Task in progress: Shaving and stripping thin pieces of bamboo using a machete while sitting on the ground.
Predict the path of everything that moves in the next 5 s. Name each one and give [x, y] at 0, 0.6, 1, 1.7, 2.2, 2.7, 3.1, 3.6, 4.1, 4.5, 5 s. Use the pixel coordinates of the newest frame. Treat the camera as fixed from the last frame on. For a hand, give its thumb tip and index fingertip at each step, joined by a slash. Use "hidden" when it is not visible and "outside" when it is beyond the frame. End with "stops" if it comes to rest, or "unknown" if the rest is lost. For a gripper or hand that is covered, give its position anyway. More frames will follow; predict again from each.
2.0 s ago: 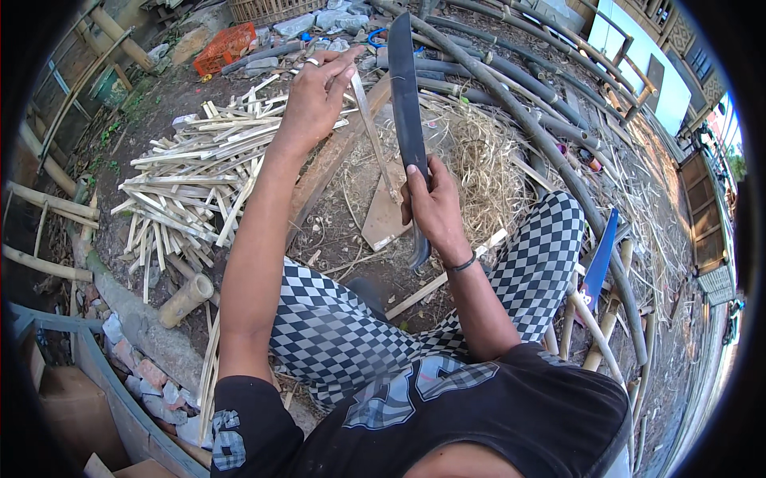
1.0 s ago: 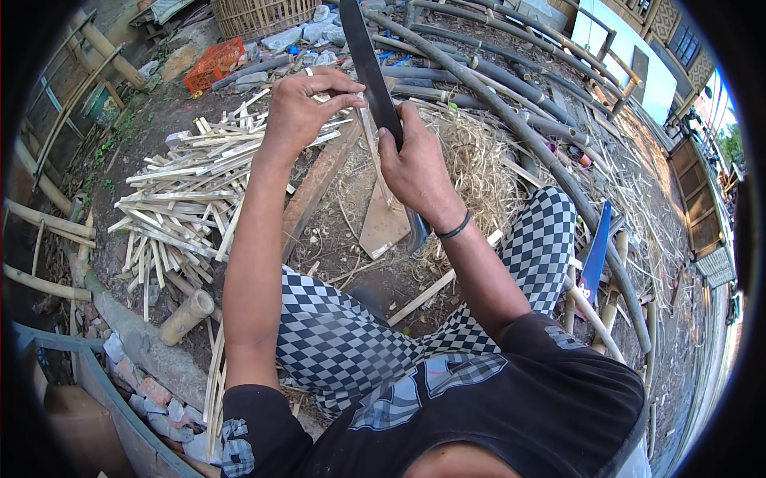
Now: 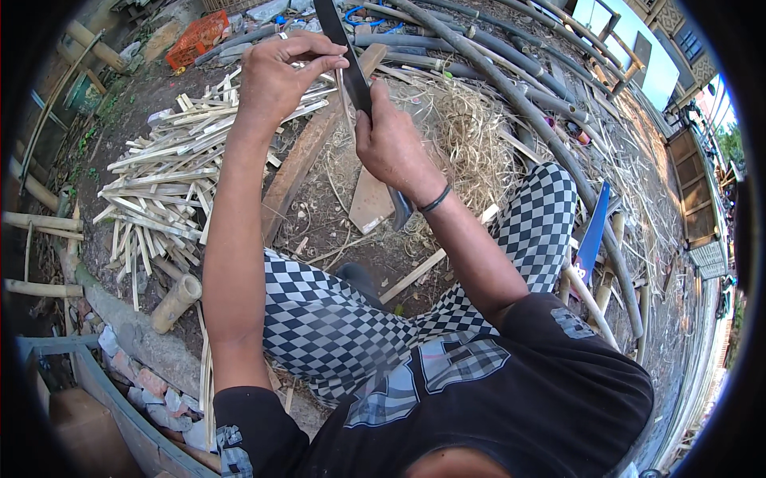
machete: [357, 86] [355, 96] [372, 143] [370, 141] [387, 194] [383, 196] [363, 144] [380, 203] [380, 201] [393, 196] [397, 53]
flat bamboo strip: [348, 114] [348, 116] [352, 118] [350, 119] [352, 119] [347, 118] [336, 124] [336, 115] [331, 116] [345, 110] [349, 119]
left hand: [335, 59]/[336, 48] [321, 56]/[322, 46] [335, 57]/[335, 47] [343, 51]/[333, 42] [337, 48]/[326, 42] [333, 44]/[321, 40] [322, 43]/[311, 37] [320, 49]/[311, 37] [316, 53]/[295, 43] [324, 51]/[304, 41] [341, 53]/[336, 34]
right hand: [365, 113]/[375, 92] [364, 125]/[370, 106] [375, 156]/[380, 144] [375, 158]/[382, 147] [390, 203]/[392, 194] [390, 209]/[391, 201] [372, 175]/[376, 166] [387, 222]/[392, 213] [385, 224]/[392, 215] [387, 211]/[393, 208] [366, 84]/[377, 81]

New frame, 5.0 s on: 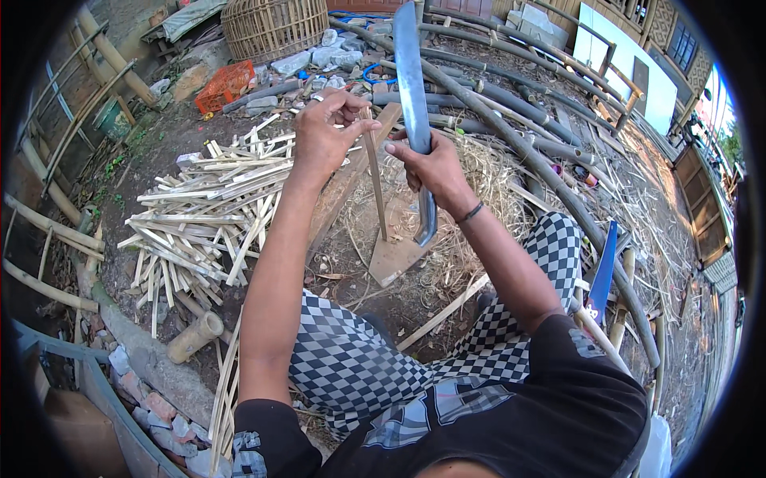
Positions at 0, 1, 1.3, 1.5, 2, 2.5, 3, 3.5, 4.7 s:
machete: [416, 119] [459, 99] [463, 96] [463, 97] [472, 97] [479, 94] [470, 99] [445, 97] [482, 125]
flat bamboo strip: [376, 179] [428, 158] [429, 160] [429, 162] [435, 163] [447, 141] [449, 175] [434, 158] [450, 143]
thin bamboo sliver: hidden hidden hidden hidden hidden [433, 187] [436, 202] hidden hidden
left hand: [368, 119]/[364, 102] [442, 106]/[440, 91] [438, 115]/[449, 95] [435, 117]/[450, 96] [437, 148]/[447, 145] [414, 226]/[424, 226] [410, 231]/[421, 228] [427, 110]/[426, 102] [457, 121]/[458, 101]
right hand: [391, 147]/[399, 145] [442, 106]/[444, 117] [448, 103]/[450, 114] [449, 104]/[450, 115] [455, 104]/[457, 114] [465, 106]/[466, 116] [455, 107]/[459, 118] [430, 109]/[432, 111] [474, 142]/[477, 148]

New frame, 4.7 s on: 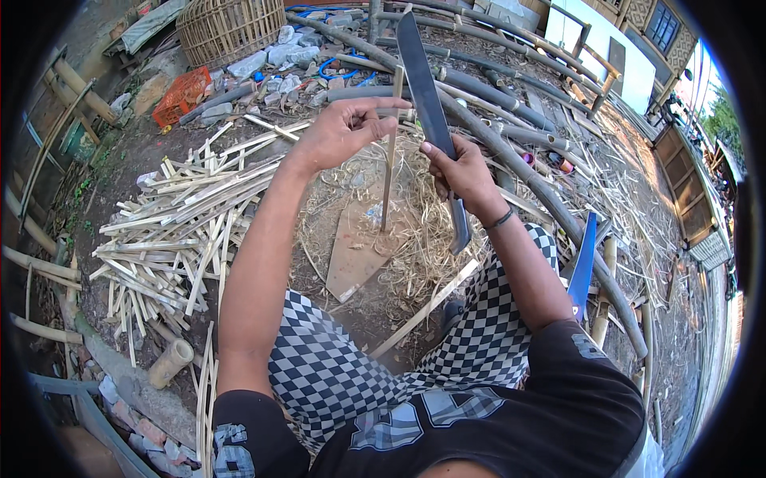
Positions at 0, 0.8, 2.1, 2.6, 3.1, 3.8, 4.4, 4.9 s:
machete: [433, 122] [408, 128] [361, 184] [364, 193] [360, 210] [363, 213] [364, 204] [370, 225]
flat bamboo strip: [391, 149] [394, 150] [347, 174] [353, 174] [340, 173] [341, 177] [337, 177] [345, 176]
thin bamboo sliver: hidden hidden [328, 171] [324, 178] [320, 185] [322, 192] stops
left hand: [398, 123]/[401, 98] [363, 92]/[345, 79] [346, 86]/[333, 102] [366, 90]/[348, 103] [361, 94]/[342, 104] [354, 97]/[340, 117] [357, 95]/[339, 113] [363, 97]/[348, 109]
right hand: [424, 143]/[428, 150] [424, 155]/[431, 150] [375, 196]/[383, 198] [379, 206]/[386, 205] [366, 218]/[375, 222] [370, 221]/[379, 224] [372, 214]/[379, 213] [375, 233]/[384, 238]

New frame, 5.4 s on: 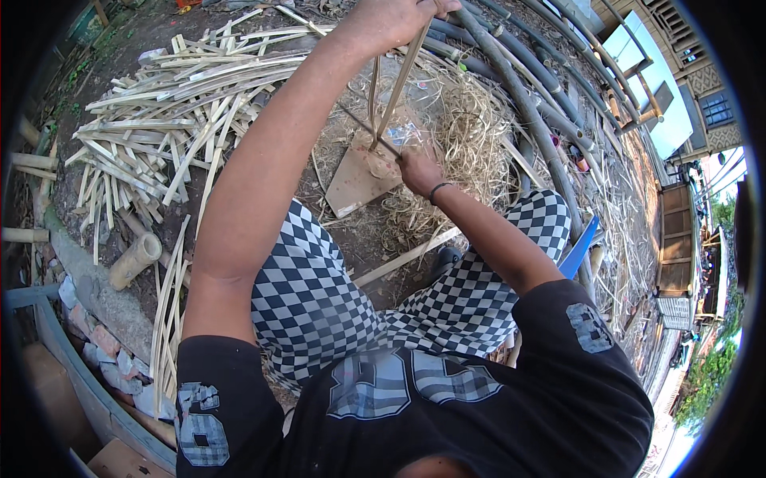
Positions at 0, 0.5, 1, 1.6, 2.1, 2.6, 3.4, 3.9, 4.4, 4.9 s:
machete: [385, 143] [392, 152] [398, 118] [387, 160] [377, 154] [382, 168] [388, 143] [378, 180] [407, 173] [481, 120]
flat bamboo strip: [401, 81] [409, 81] [404, 87] [403, 84] [390, 79] [403, 89] [388, 95] [372, 79] [368, 67] [376, 78]
thin bamboo sliver: [373, 90] [363, 87] [373, 103] [368, 90] [356, 89] [353, 100] [351, 112] [347, 105] [343, 98] [346, 96]
left hand: [460, 6]/[432, 17] [456, 5]/[429, 14] [481, 14]/[451, 18] [466, 6]/[438, 12] outside/[420, 10] [462, 4]/[434, 12] [469, 11]/[441, 15] outside [377, 2]/outside [381, 16]/[377, 4]
right hand: [396, 152]/[402, 154] [391, 160]/[400, 173] [399, 121]/[404, 126] [388, 165]/[399, 179] [382, 162]/[394, 170] [383, 172]/[394, 191] [391, 160]/[393, 165] [380, 190]/[387, 200] [418, 192]/[423, 193] [478, 154]/[461, 166]

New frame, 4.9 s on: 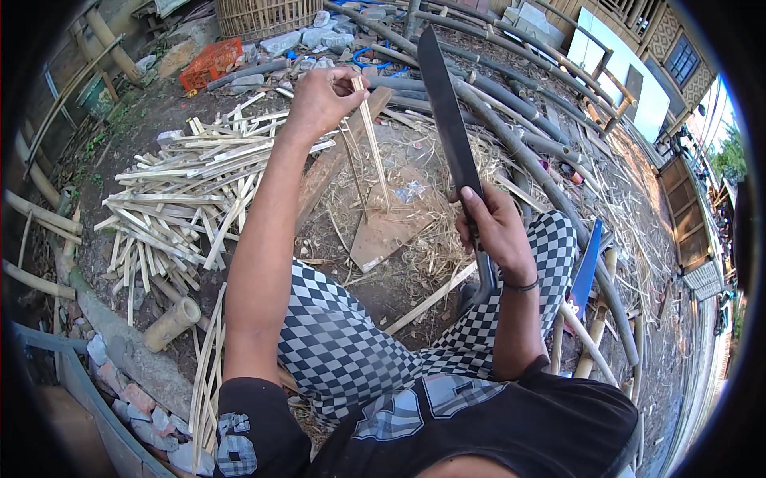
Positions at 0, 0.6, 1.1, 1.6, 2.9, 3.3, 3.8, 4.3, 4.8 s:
machete: [460, 161] [441, 111] [441, 111] [450, 109] [449, 102] [438, 94] [430, 93] [425, 163] [420, 134]
flat bamboo strip: [373, 146] [413, 168] [415, 169] [418, 177] [422, 161] [421, 163] [420, 159] [420, 155] [412, 151]
thin bamboo sliver: [353, 165] [386, 184] [388, 184] [399, 195] hidden hidden hidden hidden hidden
left hand: [367, 94]/[362, 83] [422, 144]/[418, 127] [421, 144]/[418, 128] [428, 147]/[424, 134] [425, 139]/[427, 135] [432, 131]/[423, 135] [434, 125]/[427, 123] [426, 120]/[411, 123] [418, 117]/[405, 119]
right hand: [463, 189]/[454, 203] [442, 141]/[439, 126] [440, 145]/[439, 120] [447, 143]/[450, 129] [446, 128]/[449, 120] [449, 132]/[452, 125] [452, 132]/[449, 114] [433, 174]/[434, 166] [428, 161]/[433, 155]

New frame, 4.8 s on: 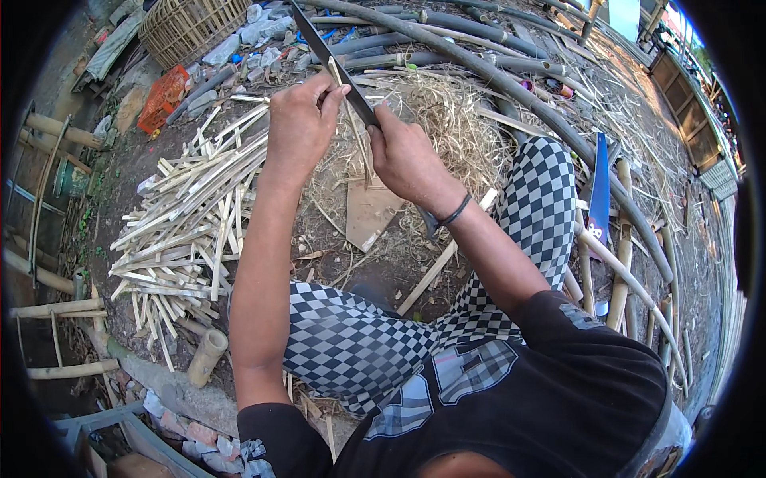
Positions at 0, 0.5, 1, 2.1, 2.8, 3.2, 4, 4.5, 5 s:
machete: [359, 104] [339, 119] [343, 147] [353, 89] [330, 104] [336, 95] [366, 119] [378, 211] [377, 215]
flat bamboo strip: [356, 125] [341, 131] [325, 129] [340, 135] [359, 146] [359, 143] [334, 140] [311, 134] [265, 138]
thin bamboo sliver: hidden [337, 157] [327, 159] [334, 144] [351, 159] [351, 160] [327, 161] [311, 158] [283, 203]
left hand: [348, 87]/[337, 93] [328, 90]/[318, 99] [315, 93]/[304, 100] [338, 102]/[324, 95] [358, 125]/[353, 103] [359, 119]/[348, 108] [326, 94]/[312, 97] [293, 86]/[289, 79] [173, 101]/[178, 98]
right hand: [378, 130]/[382, 121] [367, 147]/[365, 134] [366, 169]/[364, 159] [385, 111]/[383, 103] [378, 122]/[378, 112] [378, 119]/[378, 99] [381, 136]/[383, 132] [391, 233]/[398, 214] [377, 174]/[378, 168]

